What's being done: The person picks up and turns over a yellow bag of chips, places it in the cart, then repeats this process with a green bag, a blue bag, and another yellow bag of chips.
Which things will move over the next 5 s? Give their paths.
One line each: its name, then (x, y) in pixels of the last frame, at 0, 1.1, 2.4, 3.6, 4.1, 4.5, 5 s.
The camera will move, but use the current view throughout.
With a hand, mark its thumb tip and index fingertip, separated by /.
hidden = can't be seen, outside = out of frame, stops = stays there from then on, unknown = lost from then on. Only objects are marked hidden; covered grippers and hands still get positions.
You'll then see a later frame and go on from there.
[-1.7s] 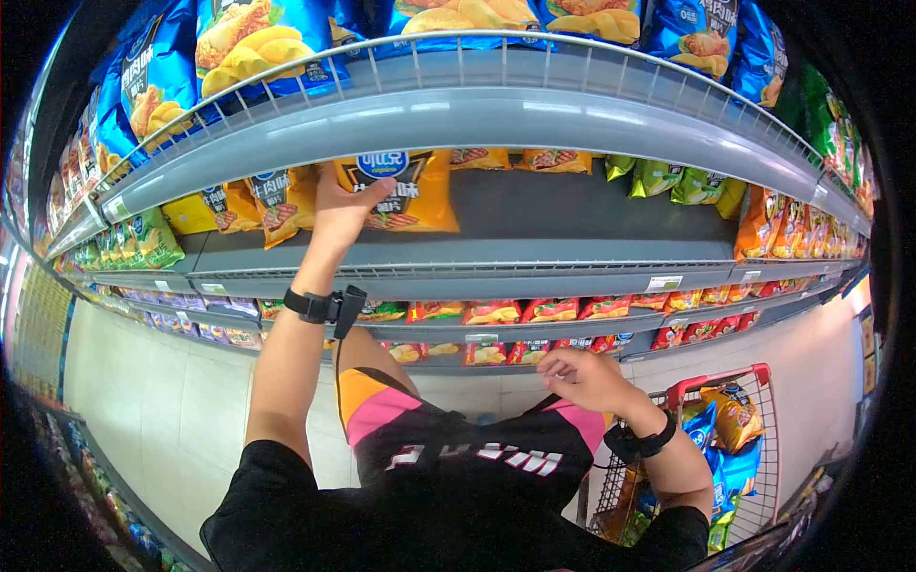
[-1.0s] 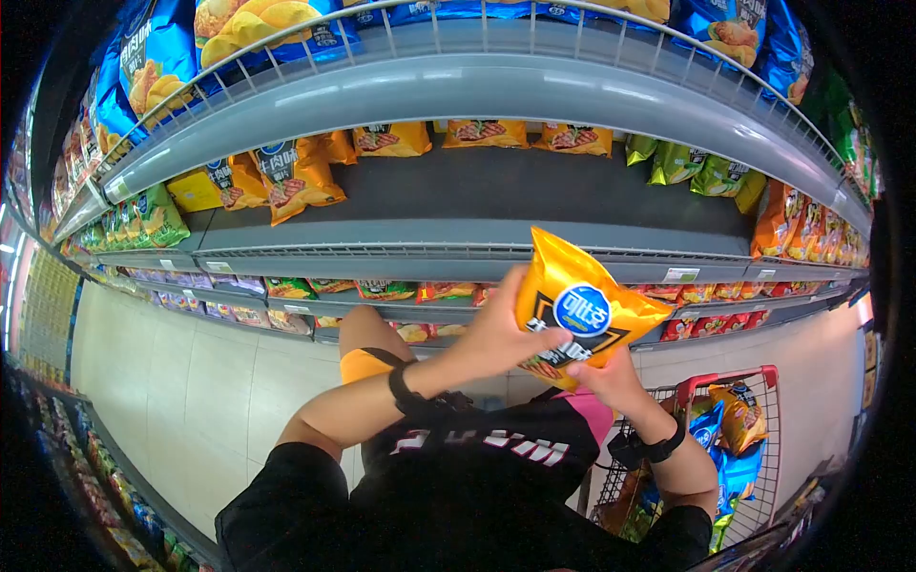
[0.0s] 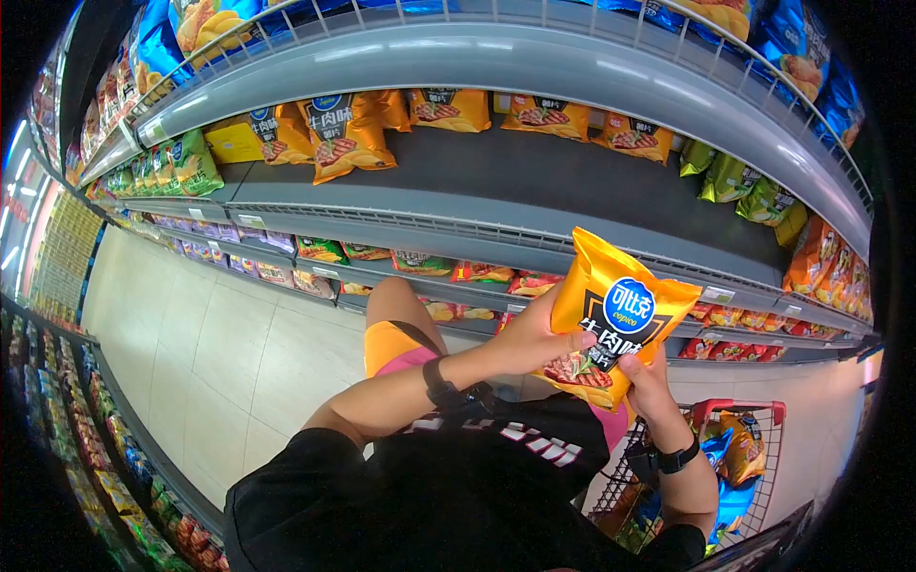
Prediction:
yellow bag of beef chips: (614, 319) (598, 279) (641, 302) (755, 327) (741, 462) (710, 469) (718, 461)
left hand: (597, 342)/(599, 288) (587, 334)/(570, 257) (593, 332)/(591, 298) (498, 232)/(502, 190) (319, 150)/(308, 131) (340, 155)/(324, 127) (368, 182)/(363, 121)
right hand: (621, 357)/(624, 319) (608, 378)/(631, 321) (668, 315)/(662, 295) (770, 368)/(784, 327) (763, 473)/(771, 457) (729, 456)/(734, 446) (700, 397)/(703, 361)

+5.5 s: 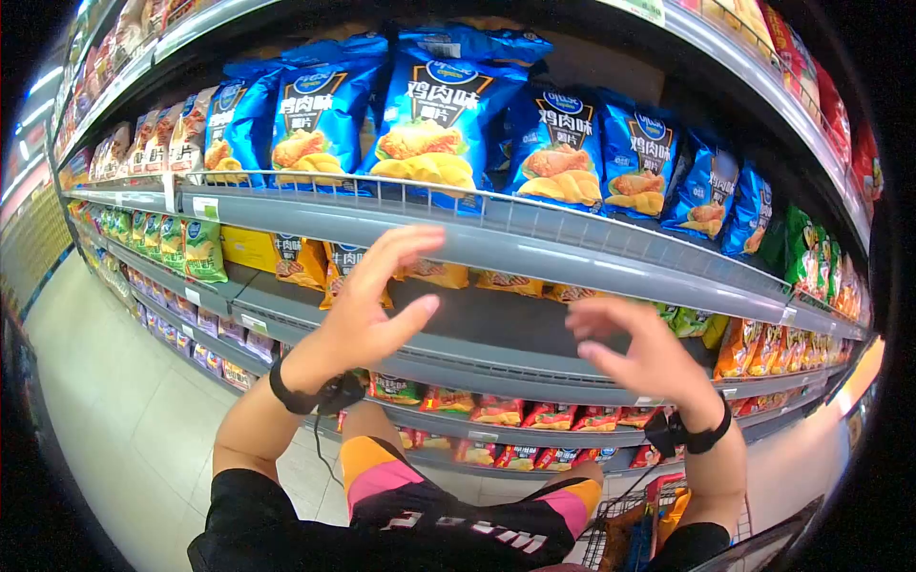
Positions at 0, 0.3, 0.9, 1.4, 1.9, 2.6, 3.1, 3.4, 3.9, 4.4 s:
yellow bag of beef chips: (674, 512) (674, 512) (674, 512) (674, 512) (674, 512) (674, 512) (674, 512) (674, 512) (678, 525) (688, 545)
blue bag of chicken chips: (487, 44) (487, 44) (504, 27) (587, 58) (551, 285) (553, 435) (548, 432) (552, 434) (527, 447) (524, 449)
left hand: (430, 294)/(438, 230) (424, 187)/(418, 127) (453, 229)/(456, 169) (542, 203)/(551, 146) (445, 229)/(523, 234) (544, 435)/(537, 401) (542, 435)/(531, 403) (541, 439)/(527, 409) (520, 440)/(512, 413) (511, 437)/(508, 410)
right hand: (588, 332)/(580, 287) (557, 123)/(569, 80) (571, 48)/(570, 37) (649, 66)/(650, 52) (621, 384)/(609, 371) (563, 467)/(567, 431) (574, 456)/(576, 423) (580, 456)/(578, 428) (695, 505)/(691, 486) (724, 524)/(723, 522)

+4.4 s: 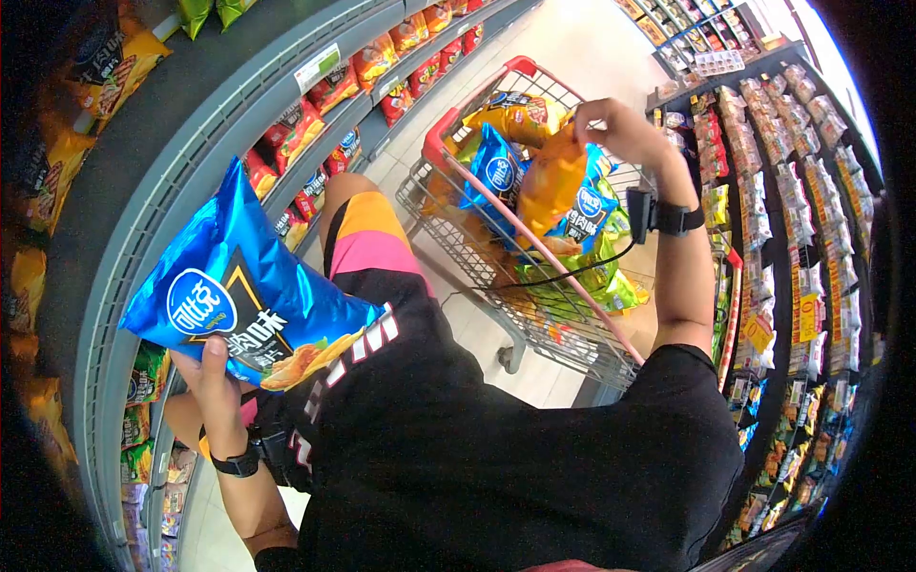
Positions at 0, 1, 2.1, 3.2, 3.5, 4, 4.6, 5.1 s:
blue bag of chicken chips: (243, 297) (256, 296) (240, 257) (244, 256) (248, 201) (243, 195) (361, 11) (570, 94)
left hand: (207, 339)/(177, 302) (221, 330)/(187, 291) (265, 316)/(187, 276) (218, 295)/(181, 250) (213, 271)/(193, 233) (215, 303)/(178, 235) (217, 357)/(174, 238) unknown
right hand: (587, 143)/(584, 142) (546, 154)/(532, 123) (273, 295)/(236, 209) (270, 262)/(260, 217) (266, 195)/(260, 179) (282, 153)/(268, 168) (426, 59)/(433, 0) (591, 103)/(593, 57)

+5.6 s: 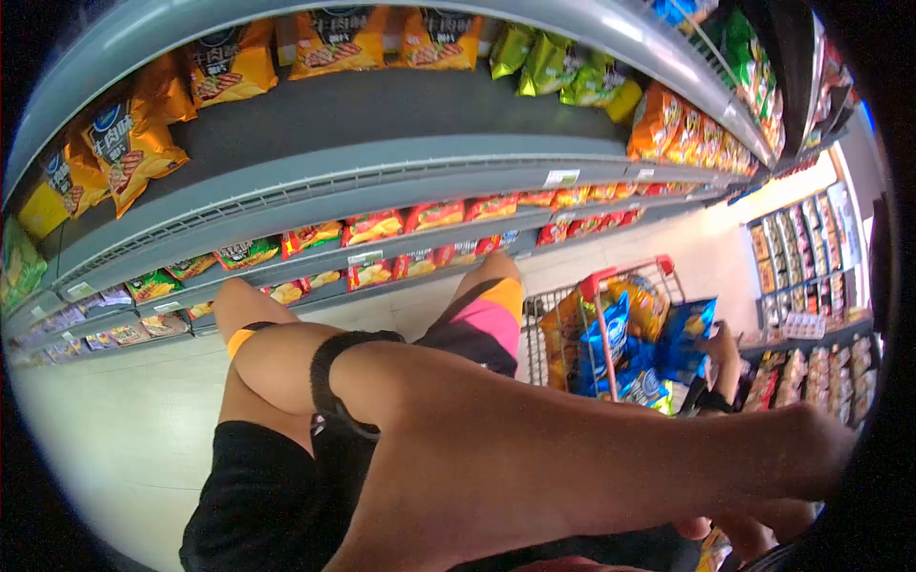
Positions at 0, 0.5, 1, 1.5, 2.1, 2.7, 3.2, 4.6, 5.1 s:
blue bag of chicken chips: outside outside outside outside (787, 13) (539, 229) (472, 257) (496, 226) (492, 228)
right hand: (696, 343)/(714, 323) (740, 162)/(754, 131) unknown

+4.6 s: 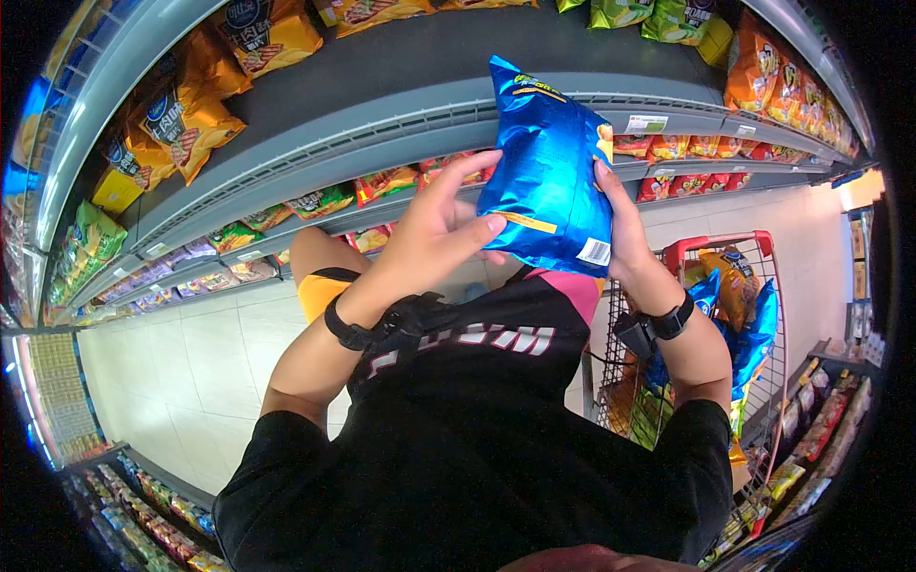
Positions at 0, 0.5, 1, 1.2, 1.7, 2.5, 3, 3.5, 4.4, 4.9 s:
blue bag of chicken chips: (551, 174) (547, 177) (588, 137) (580, 119) (545, 141) (783, 290) (725, 331) stops
left hand: (505, 219)/(499, 158) (503, 218)/(500, 163) (513, 214)/(516, 156) (557, 213)/(527, 114) (539, 172)/(513, 118) (688, 204)/(703, 158) unknown
right hand: (599, 161)/(559, 161) (596, 162)/(555, 163) (591, 171)/(612, 144) (588, 189)/(612, 137) (596, 188)/(622, 137) (791, 304)/(804, 281) unknown

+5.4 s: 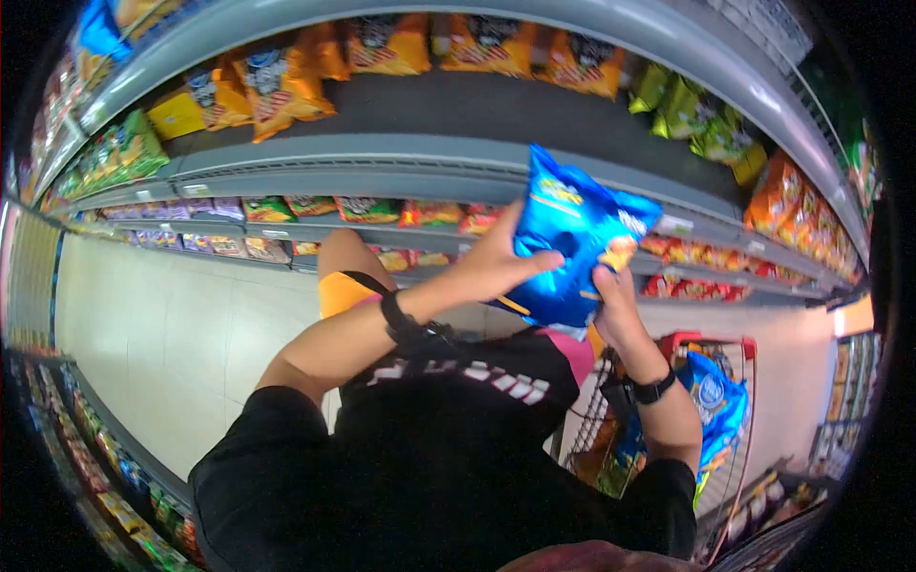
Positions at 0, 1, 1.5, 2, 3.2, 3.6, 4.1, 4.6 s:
blue bag of chicken chips: (575, 240) (604, 238) (617, 230) (597, 194) (739, 481) (689, 424) hidden hidden
left hand: (563, 262)/(549, 205) (554, 256)/(558, 221) (546, 257)/(547, 212) (580, 273)/(557, 189) (598, 320)/(616, 305) (502, 229)/(515, 208) (260, 102)/(235, 90) (257, 99)/(242, 90)
right hand: (597, 268)/(592, 242) (639, 237)/(601, 229) (640, 242)/(617, 229) (610, 294)/(624, 237) (753, 483)/(779, 464) (699, 379)/(710, 346) (349, 141)/(355, 105) (287, 88)/(314, 52)

